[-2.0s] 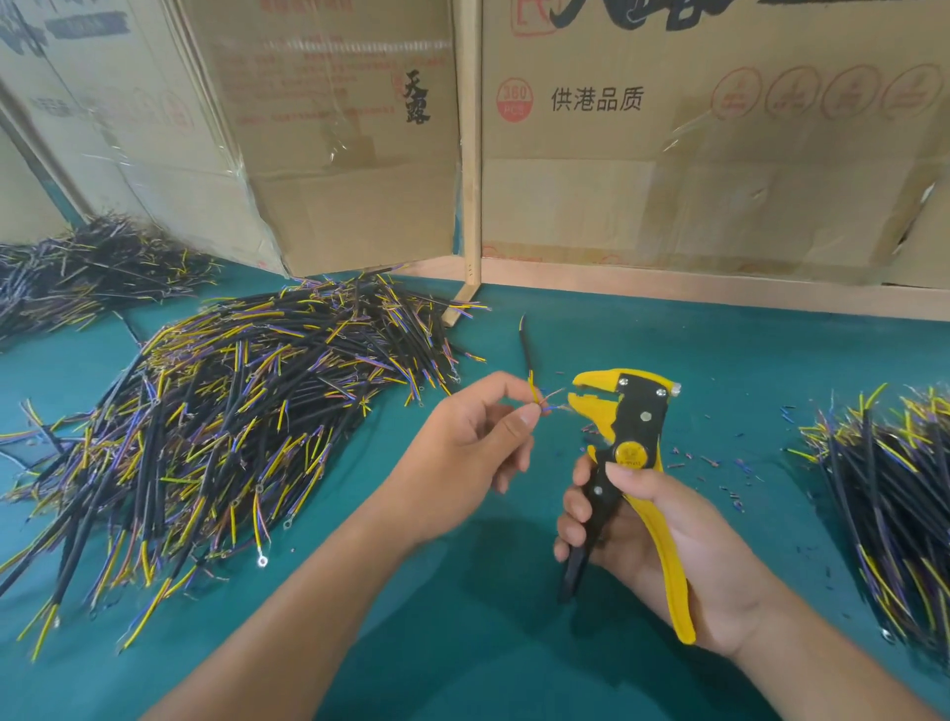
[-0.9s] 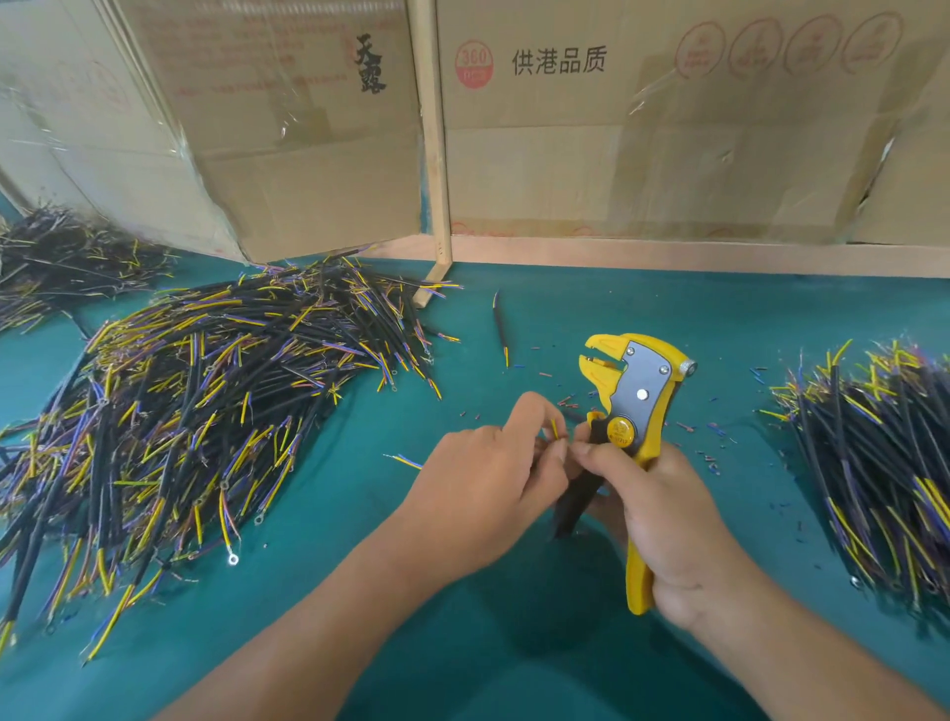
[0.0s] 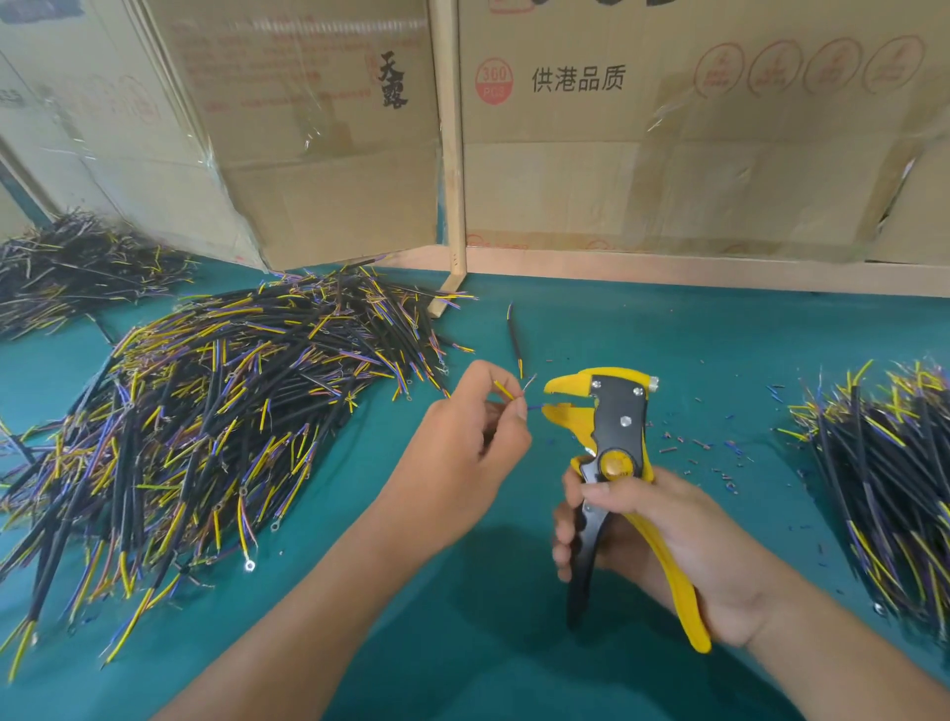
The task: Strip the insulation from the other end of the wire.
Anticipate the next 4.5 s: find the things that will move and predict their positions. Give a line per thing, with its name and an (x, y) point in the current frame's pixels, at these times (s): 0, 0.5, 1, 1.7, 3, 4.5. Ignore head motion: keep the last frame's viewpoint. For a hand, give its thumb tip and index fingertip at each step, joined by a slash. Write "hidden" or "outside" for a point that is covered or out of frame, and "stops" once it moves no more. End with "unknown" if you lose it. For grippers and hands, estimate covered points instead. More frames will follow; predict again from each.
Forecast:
yellow and black wire stripper: (616, 465) (610, 482) (612, 486) (631, 475) (623, 469) (615, 474)
black wire with yellow and purple leads: (491, 418) (493, 422) (493, 415) (515, 402) (486, 426) (464, 430)
left hand: (523, 407)/(522, 413) (529, 416)/(524, 418) (523, 413)/(522, 421) (524, 410)/(533, 438) (493, 416)/(475, 455) (506, 427)/(498, 427)
right hand: (570, 498)/(563, 503) (567, 519)/(563, 527) (567, 519)/(568, 536) (573, 479)/(600, 538) (579, 483)/(613, 537) (575, 495)/(567, 517)

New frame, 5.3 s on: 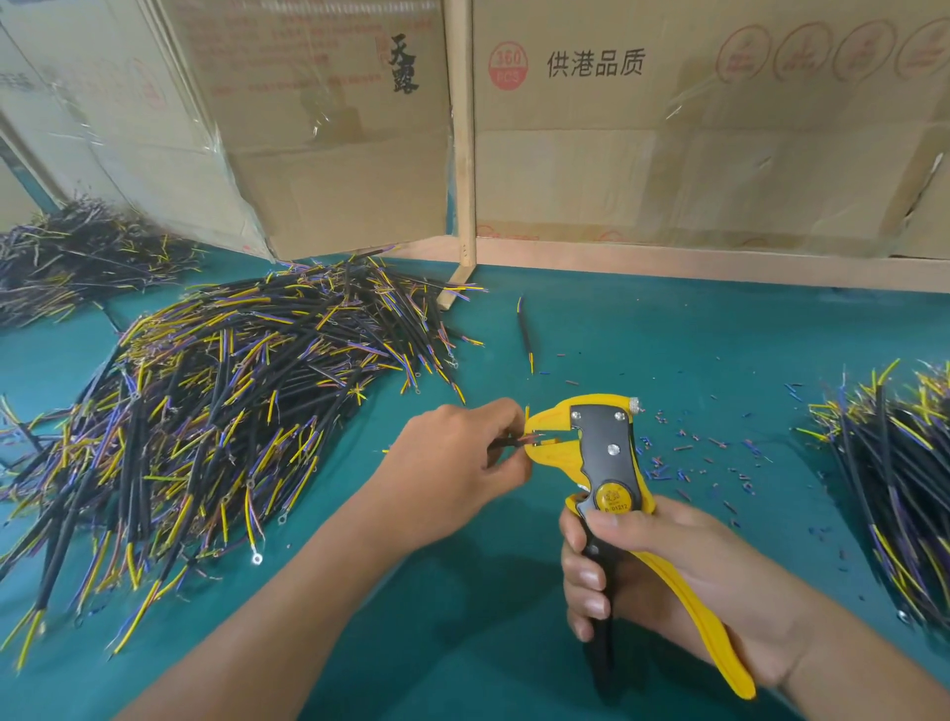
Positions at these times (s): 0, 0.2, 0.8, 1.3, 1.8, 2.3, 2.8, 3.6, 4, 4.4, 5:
yellow and black wire stripper: (613, 498) (615, 499) (621, 496) (618, 501) (622, 496) (620, 497) (625, 499) (640, 482) (633, 484) (634, 481) (757, 411)
black wire with yellow and purple leads: (496, 443) (498, 444) (510, 438) (504, 438) (508, 434) (512, 439) (512, 449) (477, 443) (467, 441) (465, 436) (381, 385)
left hand: (525, 449)/(510, 450) (526, 453)/(513, 451) (522, 431)/(529, 418) (520, 415)/(514, 433) (525, 408)/(522, 428) (528, 411)/(521, 433) (528, 413)/(522, 435) (524, 446)/(510, 458) (514, 445)/(501, 461) (506, 446)/(495, 459) (426, 386)/(418, 401)
right hand: (573, 526)/(568, 545) (576, 529)/(575, 549) (580, 522)/(579, 551) (576, 529)/(580, 558) (586, 522)/(588, 554) (584, 521)/(586, 556) (581, 518)/(596, 561) (593, 479)/(627, 548) (592, 492)/(626, 552) (591, 488)/(628, 552) (709, 422)/(721, 475)

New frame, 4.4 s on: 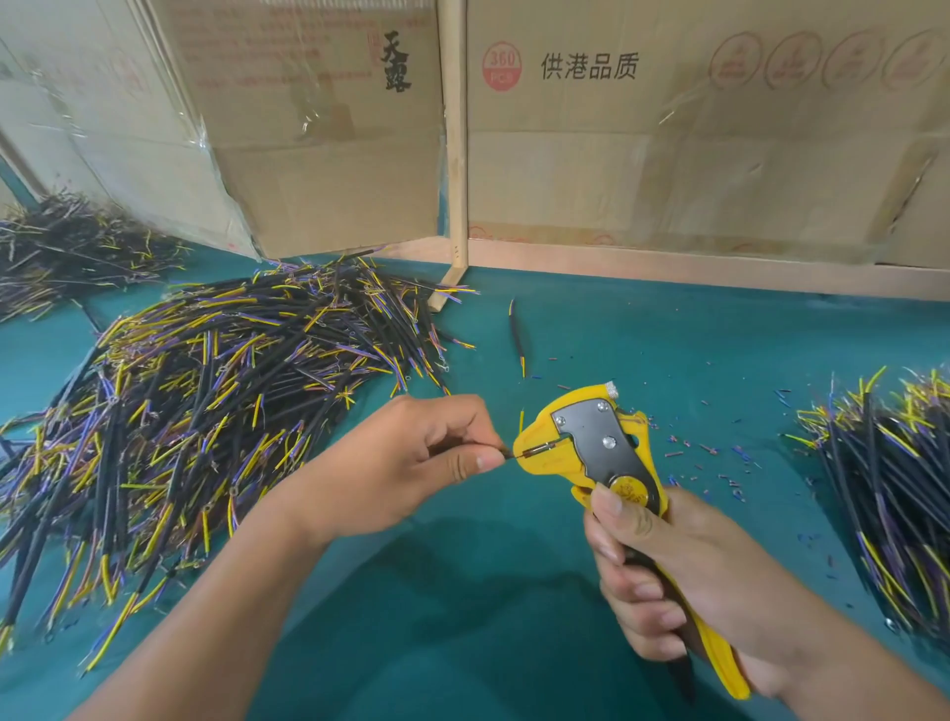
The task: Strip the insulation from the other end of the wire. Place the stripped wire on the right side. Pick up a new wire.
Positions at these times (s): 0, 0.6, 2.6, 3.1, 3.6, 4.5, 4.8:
yellow and black wire stripper: (628, 492) (752, 423) hidden (643, 453) (638, 450) (628, 454) (630, 453)
black wire with yellow and purple leads: (456, 444) (370, 392) (853, 439) hidden hidden hidden hidden
black wire with yellow and purple leads: (517, 336) (517, 336) (517, 336) (517, 336) (539, 293) (512, 402) (508, 427)
left hand: (498, 455)/(487, 468) (416, 392)/(408, 408) (852, 393)/(820, 422) (510, 331)/(491, 356) (539, 335)/(536, 352) (524, 360)/(551, 375) (541, 366)/(563, 372)
right hand: (585, 500)/(621, 564) (705, 435)/(714, 486) unknown

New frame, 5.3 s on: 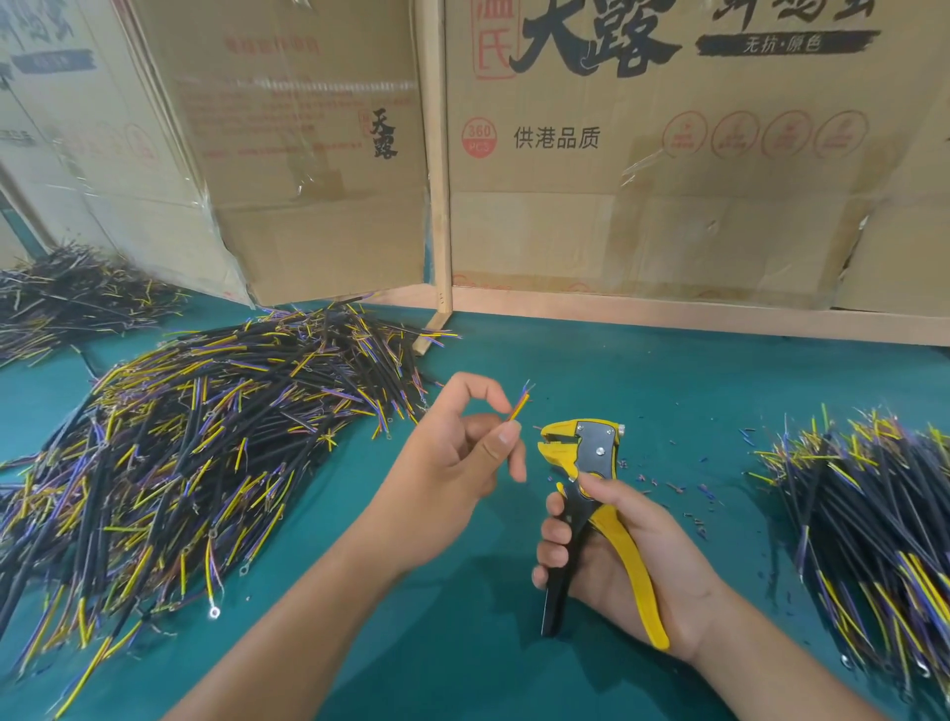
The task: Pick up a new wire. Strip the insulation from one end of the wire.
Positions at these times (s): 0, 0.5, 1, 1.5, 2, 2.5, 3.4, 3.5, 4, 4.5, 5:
yellow and black wire stripper: (589, 489) (587, 489) (586, 492) (568, 511) (583, 506) (614, 483) (621, 482) (623, 482) (618, 496) (607, 507) (606, 505)
black wire with yellow and purple leads: (473, 455) (475, 456) (480, 479) (496, 478) (494, 475) (514, 478) (525, 488) (528, 489) (527, 500) (512, 507) (516, 505)
left hand: (511, 421)/(503, 420) (496, 418)/(508, 424) (464, 400)/(480, 389) (467, 410)/(478, 400) (466, 420)/(466, 406) (480, 451)/(471, 418) (573, 480)/(558, 519) (574, 489)/(564, 521) (578, 498)/(561, 518) (553, 525)/(540, 522) (544, 521)/(528, 527)
right hand: (568, 478)/(547, 511) (563, 480)/(545, 515) (556, 483)/(544, 512) (526, 543)/(507, 548) (530, 556)/(519, 533) (563, 516)/(550, 493) (563, 497)/(546, 494) (573, 486)/(550, 495) (566, 512)/(544, 515) (550, 524)/(540, 532) (551, 515)/(546, 525)

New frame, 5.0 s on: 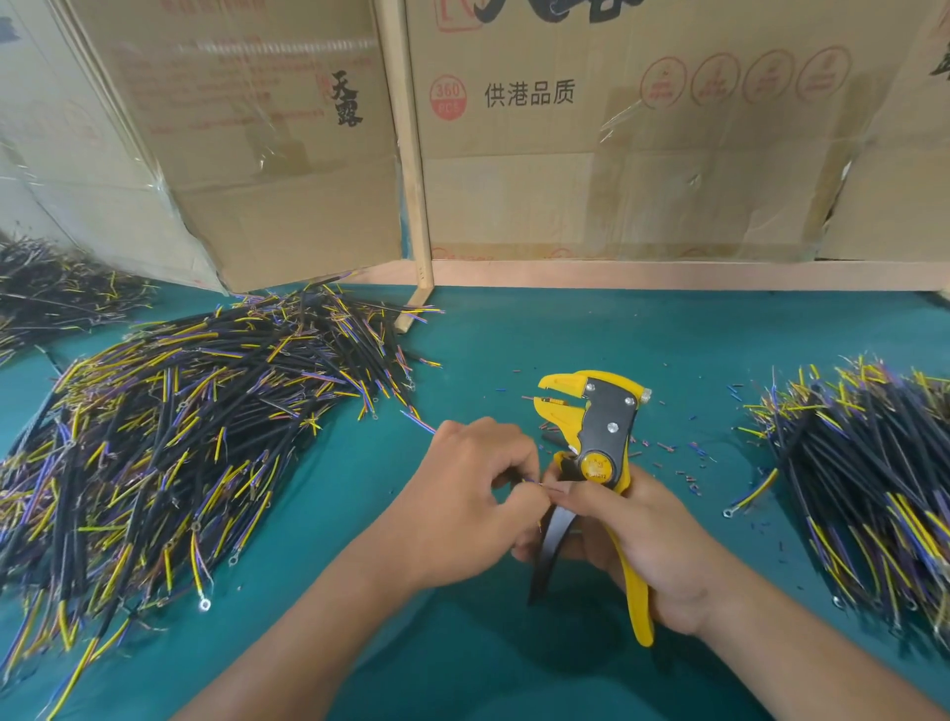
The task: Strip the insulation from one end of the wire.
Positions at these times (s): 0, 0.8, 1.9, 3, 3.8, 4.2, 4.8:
yellow and black wire stripper: (597, 468) (616, 450) (602, 461) (615, 456) (612, 453) (598, 469) (585, 488)
black wire with yellow and purple leads: (505, 474) (508, 458) (468, 427) (469, 434) (439, 428) (456, 427) (468, 434)
left hand: (534, 488)/(518, 496) (549, 474)/(535, 470) (514, 415)/(527, 406) (516, 418)/(527, 407) (495, 414)/(464, 444) (506, 442)/(490, 436) (518, 454)/(504, 428)
right hand: (542, 482)/(536, 492) (552, 463)/(543, 467) (556, 494)/(551, 508) (566, 447)/(598, 509) (569, 462)/(563, 497) (559, 485)/(549, 515) (551, 509)/(539, 537)

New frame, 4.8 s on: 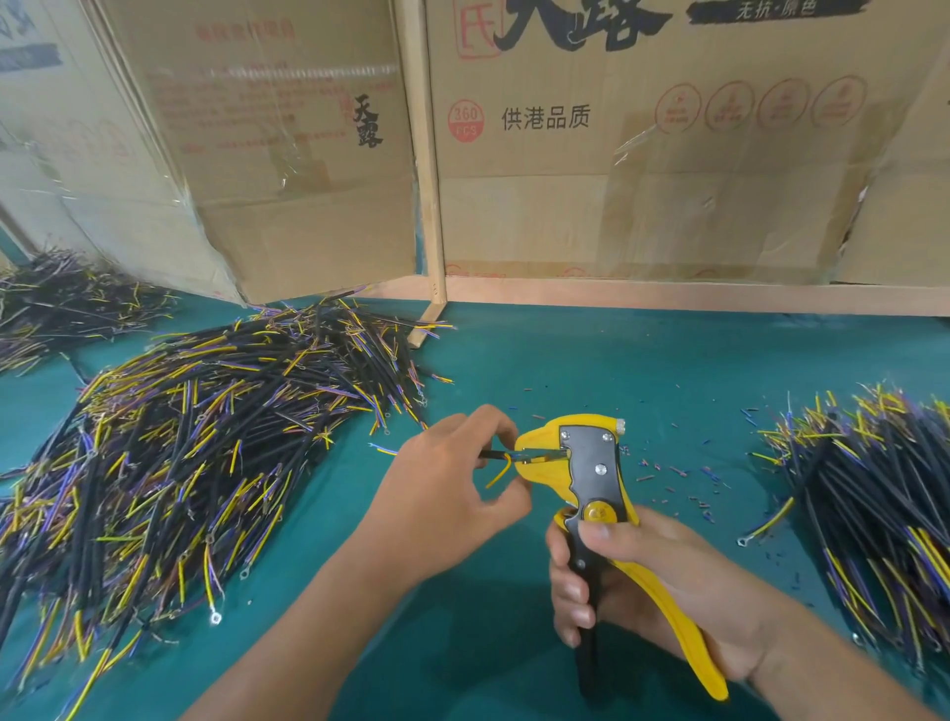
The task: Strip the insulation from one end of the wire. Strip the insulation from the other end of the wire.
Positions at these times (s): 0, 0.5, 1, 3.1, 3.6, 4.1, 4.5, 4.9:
yellow and black wire stripper: (598, 514) (612, 502) (642, 471) hidden hidden hidden (589, 485) (590, 487)
black wire with yellow and purple leads: (481, 455) (482, 458) (459, 437) hidden hidden hidden hidden hidden
right hand: (565, 535)/(551, 562) (566, 504)/(586, 564) (597, 462)/(596, 517) unknown

